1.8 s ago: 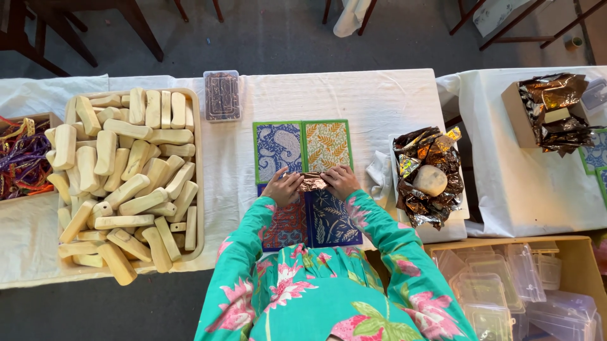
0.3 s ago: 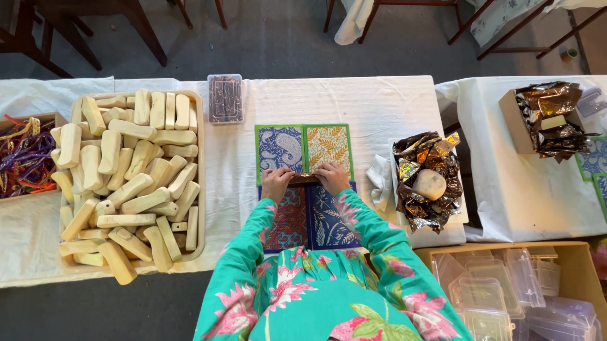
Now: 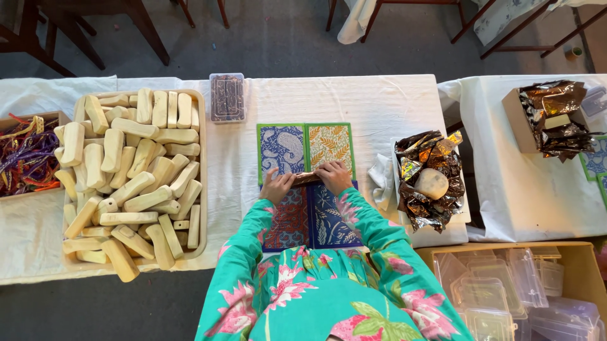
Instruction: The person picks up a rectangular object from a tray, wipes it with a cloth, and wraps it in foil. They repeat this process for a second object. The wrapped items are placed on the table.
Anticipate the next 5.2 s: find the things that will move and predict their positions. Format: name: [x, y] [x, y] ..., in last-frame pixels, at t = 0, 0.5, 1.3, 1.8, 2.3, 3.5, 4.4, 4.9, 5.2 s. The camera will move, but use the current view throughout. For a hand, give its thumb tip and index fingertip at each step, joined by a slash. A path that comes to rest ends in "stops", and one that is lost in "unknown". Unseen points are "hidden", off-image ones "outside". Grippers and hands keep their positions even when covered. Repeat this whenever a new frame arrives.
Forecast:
bronze foil-wrapped packet: [304, 178] [305, 178] [309, 177] [310, 178] [309, 180] [305, 180] [307, 185] [315, 185] [315, 186]
left hand: [287, 180]/[293, 173] [295, 183]/[294, 173] [294, 183]/[294, 174] [292, 183]/[293, 175] [293, 185]/[293, 177] [294, 185]/[293, 176] [299, 180]/[298, 174] [307, 197]/[311, 177] [313, 199]/[311, 174]
right hand: [319, 174]/[316, 172] [321, 181]/[315, 171] [327, 170]/[333, 165] [330, 168]/[336, 161] [381, 142]/[379, 129] [318, 184]/[317, 175] stops

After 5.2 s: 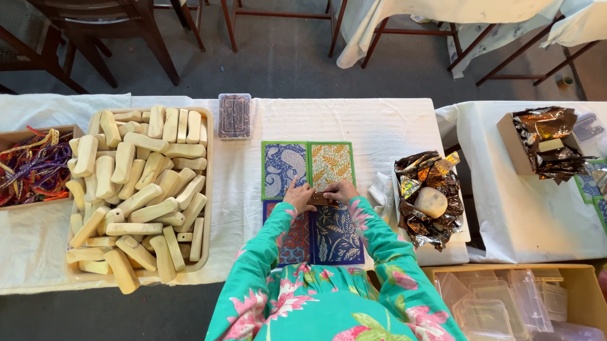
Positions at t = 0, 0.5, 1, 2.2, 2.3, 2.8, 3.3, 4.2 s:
bronze foil-wrapped packet: [319, 198] [321, 197] [323, 192] [274, 162] [257, 154] [241, 152] [243, 154] [239, 164]
left hand: [316, 211]/[315, 186] [317, 208]/[317, 188] [319, 204]/[316, 183] [278, 172]/[265, 164] [265, 165]/[251, 161] [251, 155]/[234, 154] [256, 156]/[235, 150] [179, 207]/[159, 200]
right hand: [324, 195]/[323, 190] [326, 194]/[326, 188] [332, 182]/[331, 180] [344, 177]/[344, 173] [345, 177]/[344, 175] [341, 188]/[339, 185] [337, 191]/[335, 188] [312, 204]/[311, 196]

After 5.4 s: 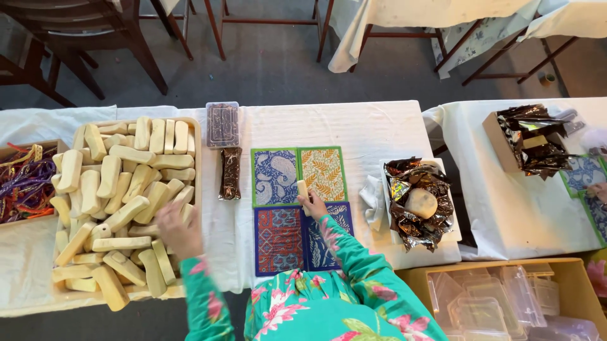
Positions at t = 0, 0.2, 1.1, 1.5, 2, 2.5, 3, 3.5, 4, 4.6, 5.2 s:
pale yellow rectangular bar: [154, 272] [154, 272] [149, 264] [140, 260] [202, 216] [293, 199] [296, 197] [289, 195] [298, 186] [310, 174] [301, 186]
white wiping cloth: [372, 202] [372, 202] [372, 202] [372, 202] [372, 202] [372, 202] [372, 202] [374, 193] [304, 209] [304, 185] [301, 196]
left hand: [197, 207]/[181, 201] [170, 236]/[149, 229] [154, 254]/[129, 253] [152, 254]/[127, 259] [188, 212]/[177, 204] [287, 203]/[292, 206] [296, 202]/[294, 202] [291, 202]/[286, 198] [304, 200]/[294, 189] [309, 205]/[303, 193] [306, 210]/[275, 175]
right hand: [298, 197]/[301, 193] [298, 195]/[301, 193] [299, 195]/[301, 195] [298, 195]/[301, 195] [299, 195]/[301, 195] [304, 197]/[301, 197] [306, 191]/[312, 184] [365, 194]/[367, 181] [310, 194]/[311, 187] [313, 175]/[313, 170] [302, 190]/[297, 187]

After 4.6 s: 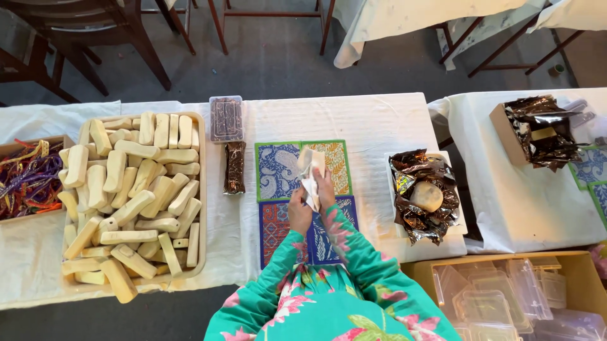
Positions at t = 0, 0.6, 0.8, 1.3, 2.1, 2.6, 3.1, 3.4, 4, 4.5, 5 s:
pale yellow rectangular bar: [315, 168] [305, 179] [299, 182] [315, 189] [329, 192] [295, 179] [320, 192] [305, 182] [297, 188] [295, 201] [297, 190]
white wiping cloth: [309, 178] [305, 189] [312, 190] [318, 176] [331, 170] [304, 191] [323, 174] [305, 192] [316, 191] [315, 181] [325, 186]
left hand: [314, 198]/[308, 186] [311, 203]/[280, 168] [295, 188]/[284, 166] [317, 205]/[312, 195] [322, 209]/[321, 198] [308, 197]/[274, 167] [318, 206]/[312, 191] [305, 201]/[288, 171] [298, 186]/[289, 173] [302, 194]/[290, 180] [322, 198]/[313, 177]
right hand: [317, 168]/[318, 163] [307, 183]/[301, 181] [310, 179]/[307, 185] [328, 165]/[316, 170] [343, 161]/[335, 165] [306, 186]/[302, 185] [332, 172]/[323, 175] [309, 186]/[304, 184] [321, 182]/[318, 184] [318, 192]/[317, 173] [328, 176]/[324, 175]

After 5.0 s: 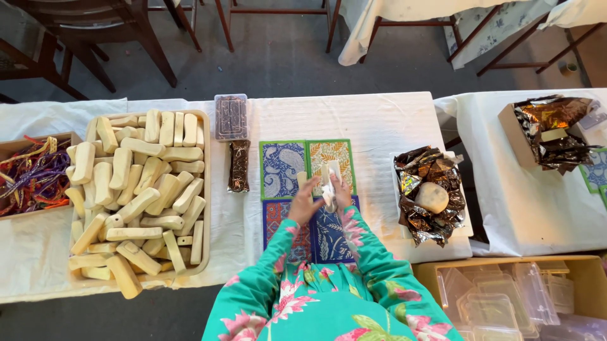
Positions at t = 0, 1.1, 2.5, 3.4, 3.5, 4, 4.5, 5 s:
pale yellow rectangular bar: [332, 182] [327, 188] [316, 189] [274, 187] [273, 191] [281, 200] [290, 201] [292, 199]
pale yellow rectangular bar: [303, 183] [303, 183] [303, 183] [303, 183] [303, 183] [303, 183] [297, 191] [321, 181]
white wiping cloth: [329, 186] [334, 164] [308, 182] [373, 173] [371, 177] [377, 182] [380, 188] [380, 188]
left hand: [326, 198]/[317, 177] [320, 204]/[312, 193] [324, 207]/[294, 170] [263, 182]/[256, 173] [263, 186]/[257, 178] [272, 193]/[267, 184] [284, 193]/[278, 184] [288, 191]/[283, 182]
right hand: [332, 175]/[328, 174] [346, 160]/[336, 162] [324, 177]/[309, 179] [369, 180]/[374, 174] [380, 191]/[377, 180] [367, 187]/[371, 183] [295, 197]/[304, 175] [328, 178]/[320, 171]

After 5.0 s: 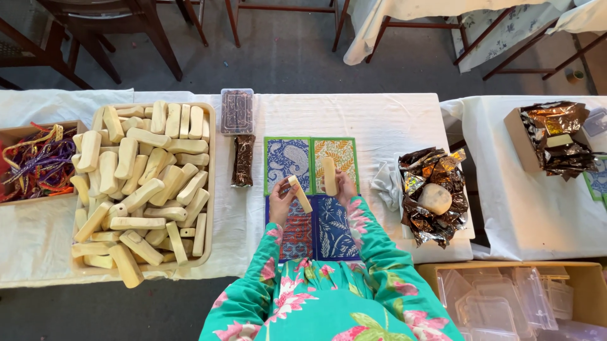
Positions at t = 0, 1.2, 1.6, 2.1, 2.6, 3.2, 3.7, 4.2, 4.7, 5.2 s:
pale yellow rectangular bar: [300, 194] [311, 185] [312, 190] [317, 182] [314, 185] [318, 190] [320, 190] [319, 190] [318, 191] [324, 196]
pale yellow rectangular bar: [330, 176] [320, 184] [321, 188] [326, 181] [325, 186] [321, 195] [322, 195] [320, 195] [319, 197] [324, 202]
left hand: [295, 185]/[291, 176] [310, 177]/[306, 165] [310, 179]/[306, 171] [328, 199]/[316, 184] [319, 202]/[298, 180] [308, 200]/[307, 180] [310, 199]/[314, 184] [309, 200]/[311, 184] [309, 202]/[312, 184] [312, 205]/[320, 188]
right hand: [335, 175]/[328, 168] [317, 177]/[313, 172] [314, 182]/[312, 179] [321, 178]/[317, 178] [324, 184]/[323, 178] [324, 199]/[324, 183] [328, 198]/[325, 183] [329, 199]/[327, 184] [328, 200]/[326, 184] [330, 203]/[327, 196]

